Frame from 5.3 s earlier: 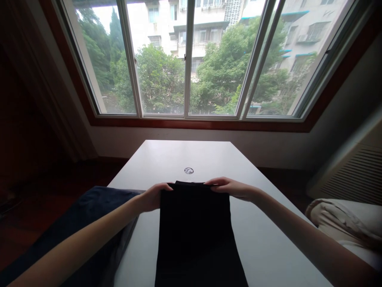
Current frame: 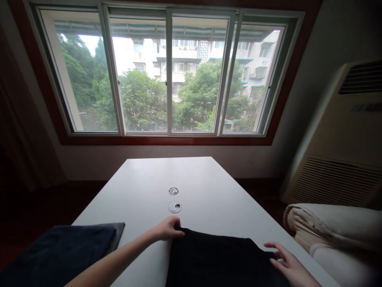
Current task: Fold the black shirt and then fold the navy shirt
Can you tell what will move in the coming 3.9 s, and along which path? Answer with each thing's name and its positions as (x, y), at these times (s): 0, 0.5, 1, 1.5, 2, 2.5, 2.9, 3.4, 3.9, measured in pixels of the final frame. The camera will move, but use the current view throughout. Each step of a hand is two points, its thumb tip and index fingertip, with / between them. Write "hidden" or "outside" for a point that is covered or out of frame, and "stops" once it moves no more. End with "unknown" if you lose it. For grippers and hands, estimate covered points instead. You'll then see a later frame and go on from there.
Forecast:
black collared shirt: (222, 265) (217, 240) (205, 256) (208, 261) (209, 261) (209, 263) (209, 265) stops
left hand: (183, 237)/(179, 231) outside/(168, 285) (170, 284)/(170, 285) (185, 218)/(184, 212) (179, 216)/(173, 217) (182, 216)/(176, 215) (180, 216)/(174, 221) (184, 221)/(177, 218) (185, 228)/(182, 217)
right hand: (266, 251)/(261, 242) (213, 204)/(203, 199) (190, 210)/(183, 203) (240, 231)/(240, 235) (211, 210)/(215, 216) (212, 210)/(214, 213) (211, 208)/(216, 217) (206, 218)/(217, 224) (214, 226)/(211, 220)

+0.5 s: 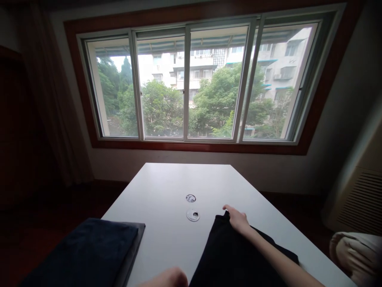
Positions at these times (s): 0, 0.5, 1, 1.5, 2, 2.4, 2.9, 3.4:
black collared shirt: (242, 259) (228, 275) (232, 282) (232, 282) (232, 284) outside outside outside
left hand: outside outside (204, 228)/(203, 222) (198, 226)/(191, 225) (200, 226)/(194, 224) (199, 225)/(192, 230) (203, 232)/(195, 228) (205, 240)/(201, 227)
right hand: (235, 218)/(223, 211) (209, 220)/(201, 212) (270, 254)/(269, 258) (233, 224)/(237, 232) (233, 224)/(236, 228) (232, 222)/(239, 233) (228, 232)/(240, 241) (238, 243)/(233, 235)

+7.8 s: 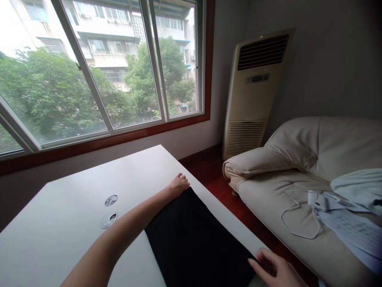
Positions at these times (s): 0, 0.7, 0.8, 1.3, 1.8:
black collared shirt: (197, 243) (210, 235) (213, 234) (216, 230) (219, 229)
left hand: (184, 187)/(185, 189) (197, 179)/(198, 181) (198, 179)/(200, 180) (203, 178)/(205, 179) (209, 186)/(214, 183)
right hand: (251, 256)/(263, 267) (260, 240)/(270, 251) (262, 240)/(271, 250) (269, 240)/(275, 248) (278, 236)/(284, 236)

